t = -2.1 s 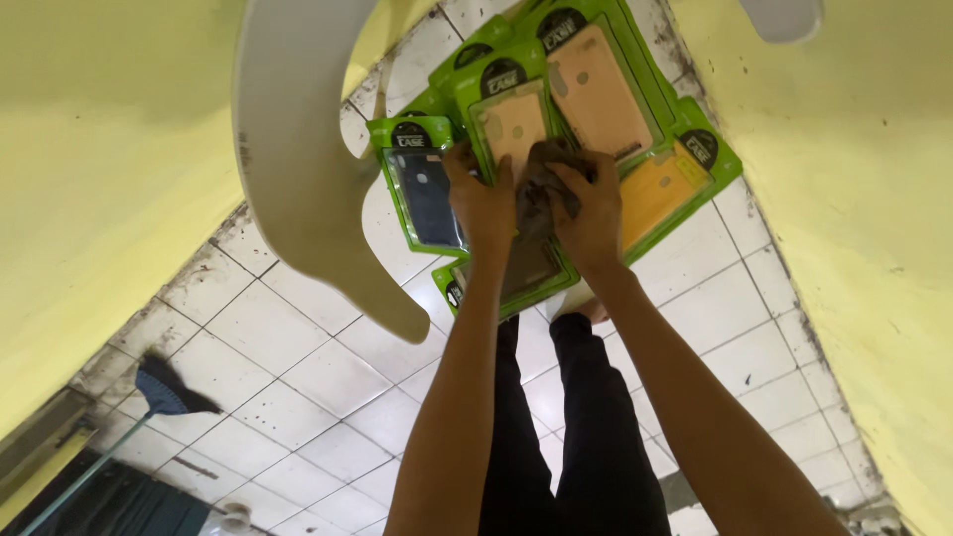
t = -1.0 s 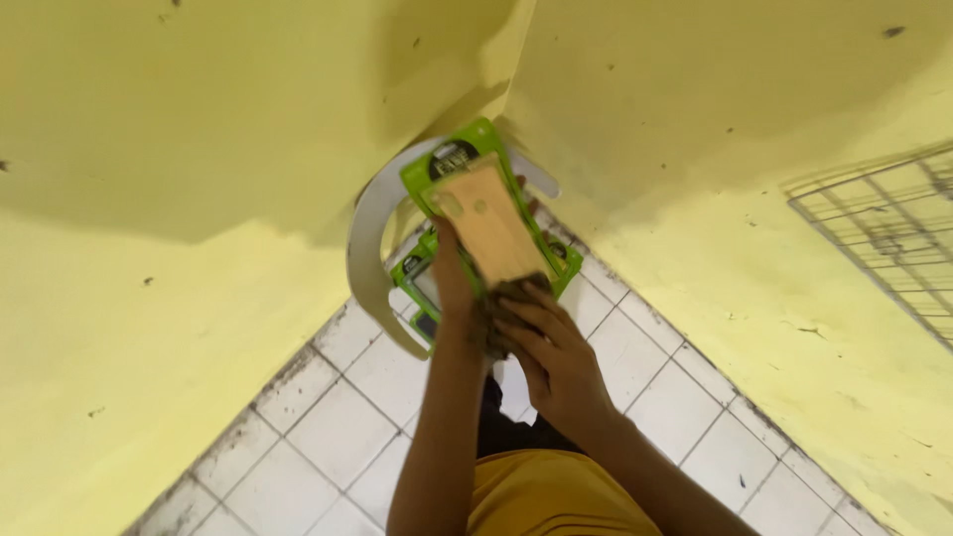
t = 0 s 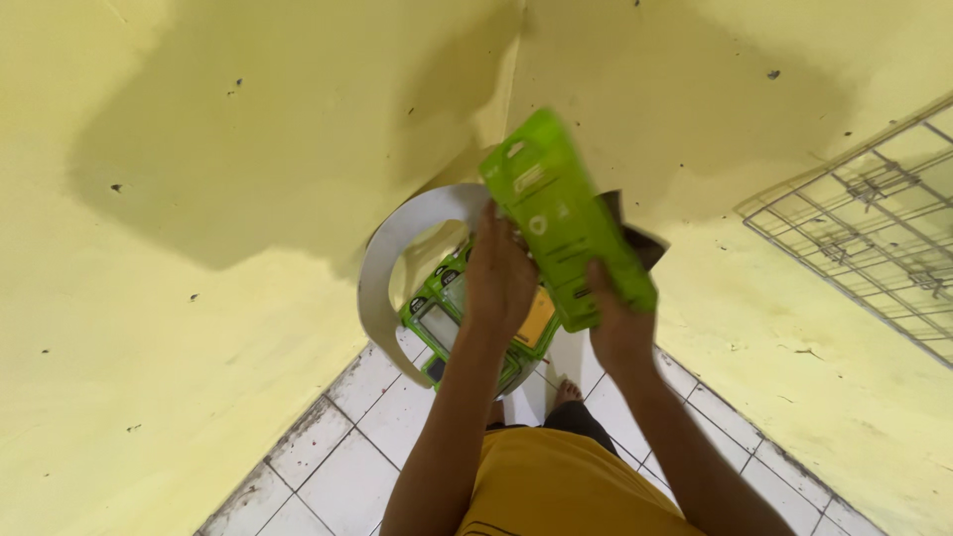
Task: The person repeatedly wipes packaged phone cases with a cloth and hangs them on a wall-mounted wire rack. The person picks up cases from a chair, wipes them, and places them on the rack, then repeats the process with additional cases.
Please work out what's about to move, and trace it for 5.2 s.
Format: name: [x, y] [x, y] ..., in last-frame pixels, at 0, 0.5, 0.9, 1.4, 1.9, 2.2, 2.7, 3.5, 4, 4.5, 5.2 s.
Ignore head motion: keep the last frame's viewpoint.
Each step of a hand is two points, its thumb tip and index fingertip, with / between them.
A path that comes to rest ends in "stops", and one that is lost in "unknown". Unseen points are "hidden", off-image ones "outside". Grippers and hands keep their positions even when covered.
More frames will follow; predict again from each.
dark brown cloth: [633, 241] [674, 198] [472, 247] [485, 337] [478, 279] [452, 313] stops
pink phone case in green package: [567, 220] [525, 231] [481, 228] [398, 304] [457, 362] [551, 322] [911, 414] hidden hidden hidden hidden
left hand: [477, 222]/[504, 192] [484, 214]/[512, 207] [431, 219]/[466, 206] [364, 301]/[389, 289] [424, 343]/[453, 340] [534, 298]/[556, 293] [846, 425]/[854, 391] unknown
right hand: [591, 262]/[586, 240] [691, 210]/[684, 188] [479, 290]/[452, 245] [508, 362]/[488, 331] [505, 312]/[496, 282] [562, 354]/[565, 331] [915, 467]/[920, 435] unknown

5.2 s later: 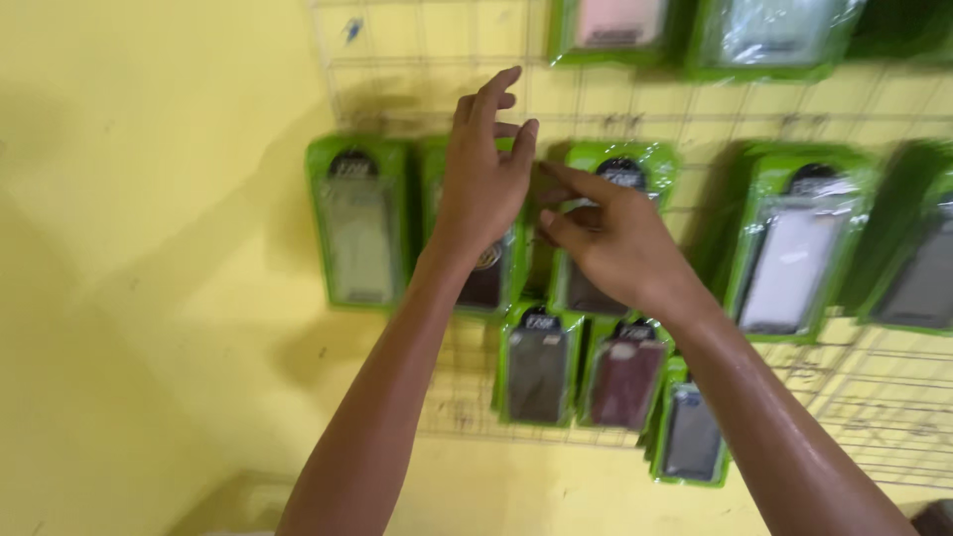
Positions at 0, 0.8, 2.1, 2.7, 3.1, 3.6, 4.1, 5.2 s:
dark brown cloth: outside outside outside outside outside outside [350, 532] outside
left hand: [534, 127]/[517, 67] outside outside outside outside outside outside outside
right hand: [546, 213]/[548, 159] outside outside outside outside outside/[382, 535] [367, 513]/[361, 489] outside

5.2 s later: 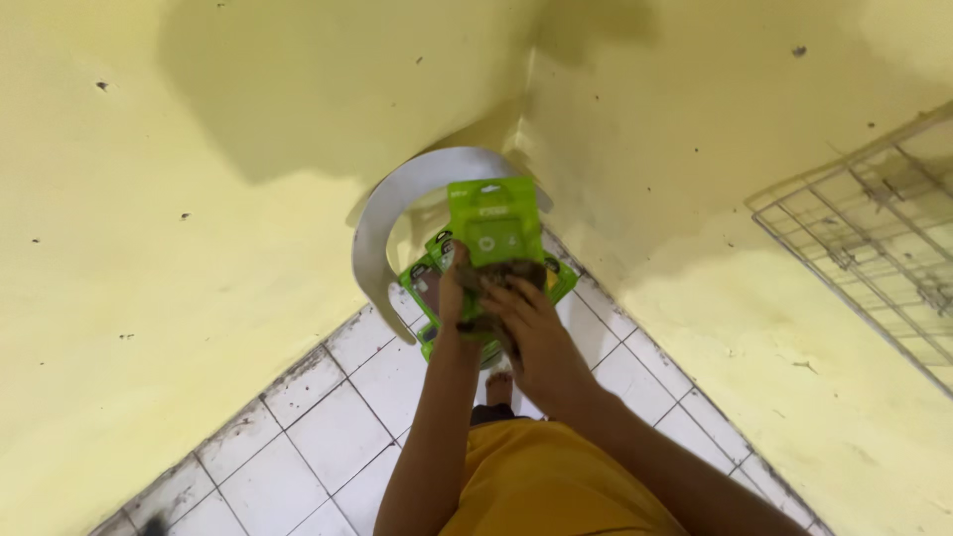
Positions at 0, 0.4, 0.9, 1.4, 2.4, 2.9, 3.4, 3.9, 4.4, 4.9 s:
dark brown cloth: [502, 287] [503, 274] [489, 266] [489, 266] [489, 266] [489, 266] [489, 266] [489, 266] [489, 266] [477, 251]
black-rimmed clear phone case in green package: [499, 256] [395, 286] [453, 315] [740, 261] hidden hidden hidden hidden hidden hidden
left hand: [459, 241]/[491, 232] [341, 304]/[402, 265] [433, 323]/[430, 306] [719, 268]/[713, 227] unknown
right hand: [508, 328]/[483, 296] [506, 281]/[518, 271] [530, 284]/[531, 277] [725, 331]/[736, 305] unknown

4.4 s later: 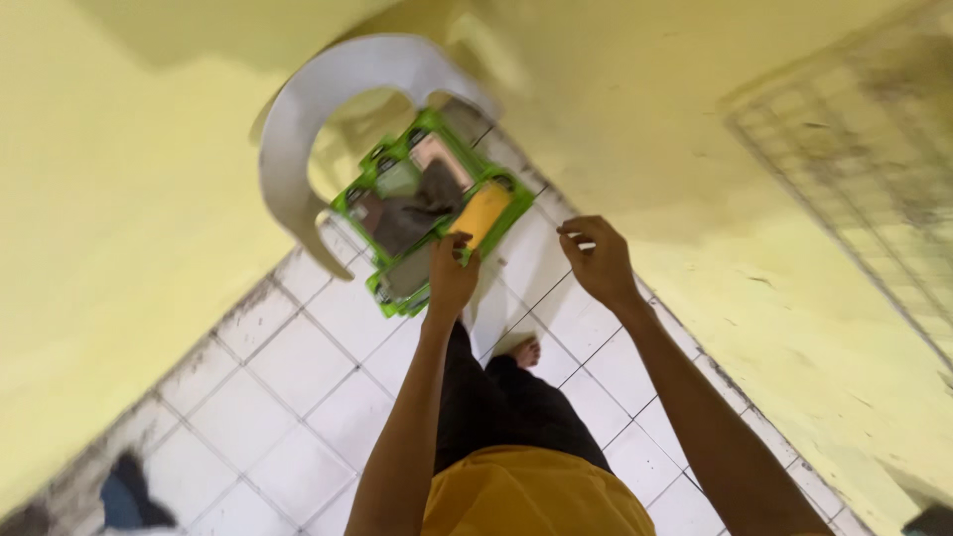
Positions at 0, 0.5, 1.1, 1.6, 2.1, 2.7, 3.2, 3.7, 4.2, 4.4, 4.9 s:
dark brown cloth: [417, 208] [416, 193] [500, 195] [552, 250] [594, 287] [563, 403] outside outside [751, 385] [612, 354] [501, 338]
smoky gray phone case in green package: [407, 275] [407, 275] [438, 266] [444, 276] [488, 306] [542, 319] [589, 352] [654, 399] [612, 306] [578, 277] [366, 247]
left hand: [477, 253]/[467, 236] [422, 272]/[400, 242] [465, 306]/[436, 257] [448, 299]/[442, 262] [467, 321]/[467, 282] [513, 268]/[560, 238] [523, 265]/[545, 228] [571, 382]/[592, 299] [555, 291]/[587, 290] [520, 271]/[548, 254] [348, 275]/[370, 246]
right hand: [563, 241]/[562, 232] [446, 227]/[449, 184] [589, 205]/[579, 199] [609, 266]/[609, 245] [580, 317]/[599, 292] [536, 352]/[528, 302] [621, 383]/[622, 356] [890, 344]/[889, 322] [626, 326]/[639, 275] [562, 344]/[552, 303] [517, 330]/[505, 307]

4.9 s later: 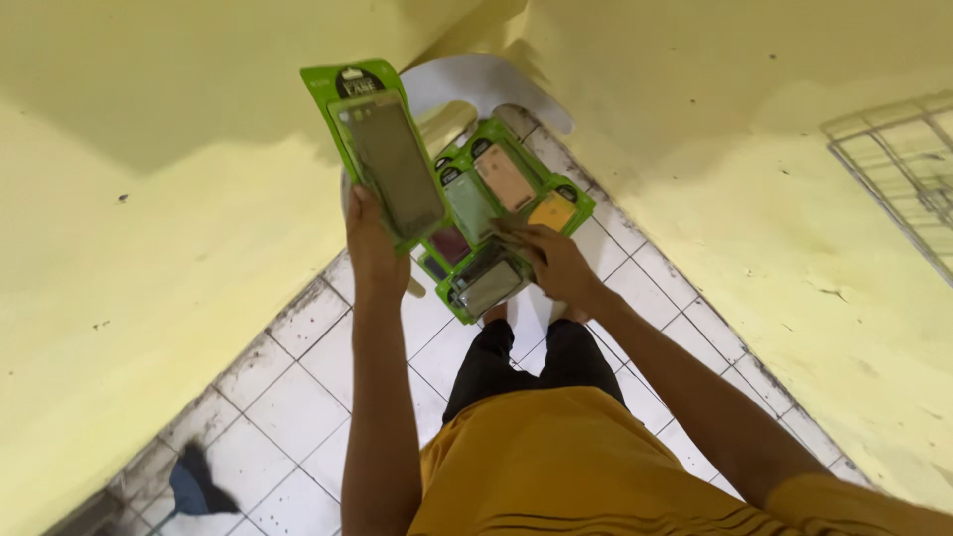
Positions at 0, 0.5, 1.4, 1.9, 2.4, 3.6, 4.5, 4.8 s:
dark brown cloth: [509, 241] [502, 210] [548, 268] [548, 268] [548, 268] [548, 268] [503, 153] [563, 183]
smoky gray phone case in green package: [381, 156] [432, 261] outside hidden hidden hidden hidden hidden
left hand: [367, 193]/[385, 173] [402, 276]/[416, 260] [904, 296]/[946, 192] unknown
right hand: [526, 255]/[514, 234] [510, 227]/[512, 198] [899, 343]/[927, 312] unknown

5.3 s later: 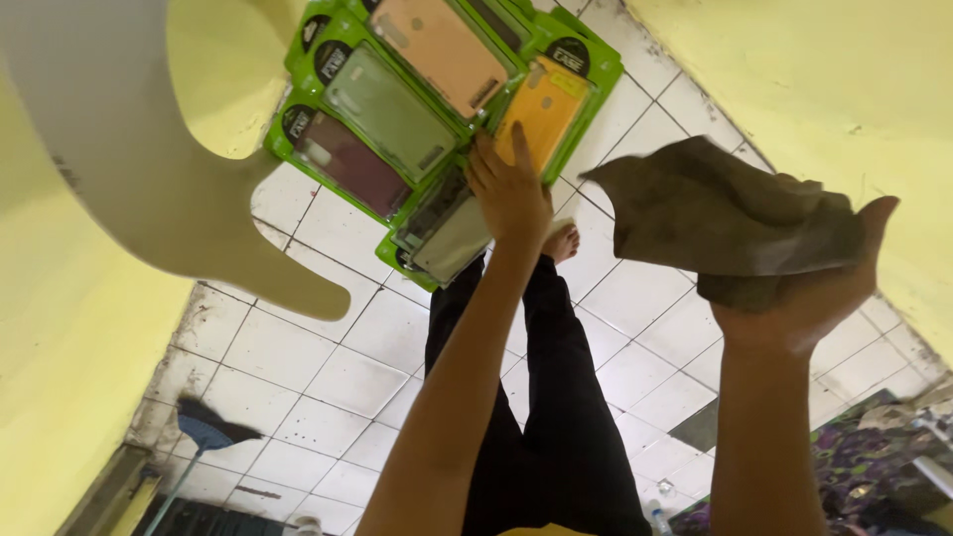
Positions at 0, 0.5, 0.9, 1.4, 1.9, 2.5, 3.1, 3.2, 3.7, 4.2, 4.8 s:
dark brown cloth: [730, 220] [813, 271] outside outside hidden outside hidden hidden [576, 369] [506, 202] [543, 453]
orange phone case in green package: [542, 116] [578, 145] [753, 389] [934, 526] [848, 523] outside outside outside [366, 419] [418, 421] outside
left hand: [543, 182]/[511, 120] [538, 214]/[515, 140] [630, 340]/[651, 289] [641, 306]/[733, 300] [653, 357]/[669, 283] [676, 448]/[757, 328] [665, 342]/[704, 292] [677, 349]/[746, 309] [330, 304]/[354, 248] [387, 342]/[409, 310] outside
right hand: [891, 211]/[799, 207] [952, 276]/[792, 218] [800, 409]/[926, 382] outside outside [725, 530]/[856, 528] outside outside [549, 322]/[555, 292] [515, 251]/[514, 196] [924, 515]/outside

